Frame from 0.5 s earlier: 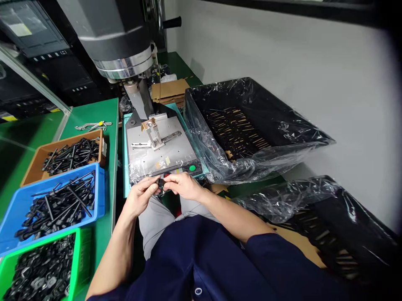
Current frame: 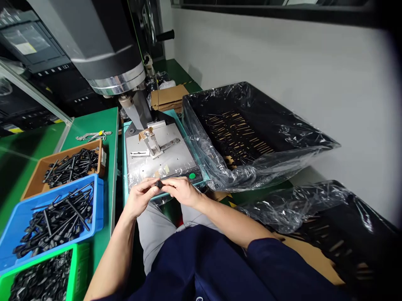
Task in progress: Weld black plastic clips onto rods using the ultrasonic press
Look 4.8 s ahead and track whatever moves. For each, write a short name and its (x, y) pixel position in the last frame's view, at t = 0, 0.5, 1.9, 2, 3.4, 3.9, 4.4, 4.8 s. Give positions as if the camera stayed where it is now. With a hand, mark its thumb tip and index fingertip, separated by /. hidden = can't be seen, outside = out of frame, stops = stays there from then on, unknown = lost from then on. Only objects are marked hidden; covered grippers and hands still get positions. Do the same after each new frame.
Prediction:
black plastic rod with clip head: (160, 184) (147, 140) stops
clear plastic film sheet: (162, 174) (162, 174) (162, 174) (162, 174) (149, 144) (159, 143) (159, 146) (158, 149)
left hand: (159, 187)/(161, 180) (142, 136)/(138, 133) (145, 134)/(147, 134) (142, 136)/(143, 133) (126, 137)/(124, 139) (133, 129)/(131, 132) (138, 132)/(134, 135) (113, 149)/(109, 146)
right hand: (162, 186)/(159, 186) (184, 176)/(180, 169) (187, 196)/(183, 193) (187, 191)/(184, 187) (183, 120)/(183, 121) (186, 118)/(185, 119) (181, 126)/(184, 120) (192, 138)/(191, 133)

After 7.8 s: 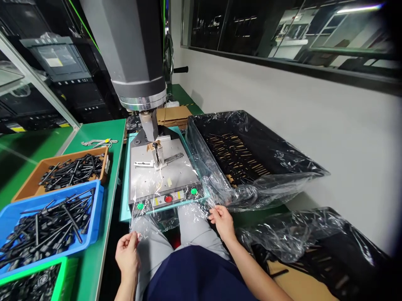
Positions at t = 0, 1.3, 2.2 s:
black plastic rod with clip head: (156, 153) (156, 152) (143, 191)
clear plastic film sheet: (172, 209) (160, 202) (160, 202)
left hand: (136, 231)/(131, 234) (141, 228)/(134, 222) (148, 202)/(148, 198)
right hand: (212, 207)/(213, 208) (154, 145)/(153, 145) (146, 189)/(147, 176)

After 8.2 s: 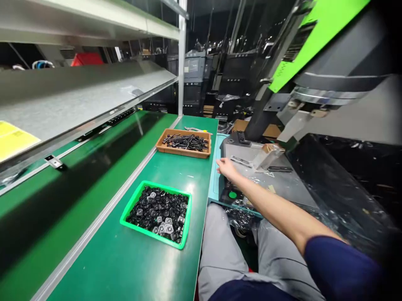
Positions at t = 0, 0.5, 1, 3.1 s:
brown tray of black rods: (185, 143) (183, 143) (142, 152) hidden
right hand: (214, 159)/(216, 161) (201, 150)/(202, 150) (172, 156)/(171, 154) (315, 215)/(303, 213)

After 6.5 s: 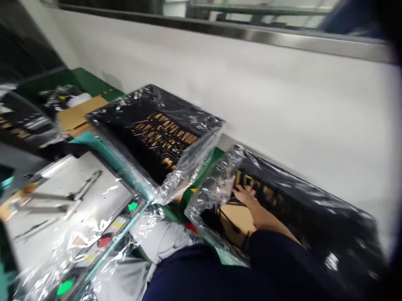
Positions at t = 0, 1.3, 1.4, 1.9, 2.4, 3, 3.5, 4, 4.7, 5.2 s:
black plastic rod: hidden (162, 225) (139, 252) (117, 295) outside (89, 281) (87, 274) (54, 240) (44, 207) (43, 206)
small black plastic clip: hidden hidden hidden hidden outside outside (73, 285) (42, 244) (24, 204) (25, 202)
right hand: (234, 189)/(236, 187) (138, 262)/(138, 245) (118, 287)/(120, 269) outside outside (77, 300)/outside (79, 293)/(74, 296) (54, 259)/(42, 257) (117, 242)/(112, 242) (124, 244)/(120, 244)

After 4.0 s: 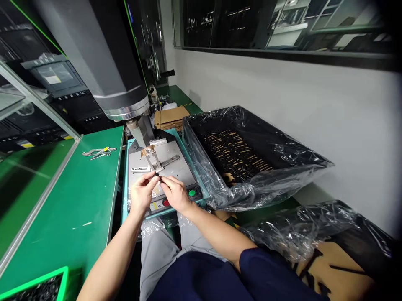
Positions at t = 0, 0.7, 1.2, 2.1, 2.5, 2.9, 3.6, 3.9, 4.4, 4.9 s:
clear plastic film sheet: (162, 213) (162, 213) (162, 213) (162, 213) (162, 213) (163, 205) (157, 186) (154, 175) (157, 171) (158, 173)
black plastic rod: (158, 176) (151, 158) stops
small black plastic clip: (156, 174) (147, 151) stops
left hand: (157, 177)/(153, 172) (148, 151)/(145, 150) (146, 152)/(149, 151) (149, 151)/(149, 151) (142, 156)/(140, 149) (138, 188)/(136, 185) (135, 169)/(131, 171) (130, 151)/(129, 154) (132, 147)/(131, 152) (110, 179)/(109, 177)
right hand: (163, 184)/(158, 179) (182, 204)/(178, 202) (184, 209)/(179, 208) (185, 218)/(181, 217) (182, 202)/(178, 200) (174, 174)/(171, 170) (175, 159)/(175, 160) (172, 146)/(172, 147) (168, 145)/(168, 145) (189, 163)/(187, 161)

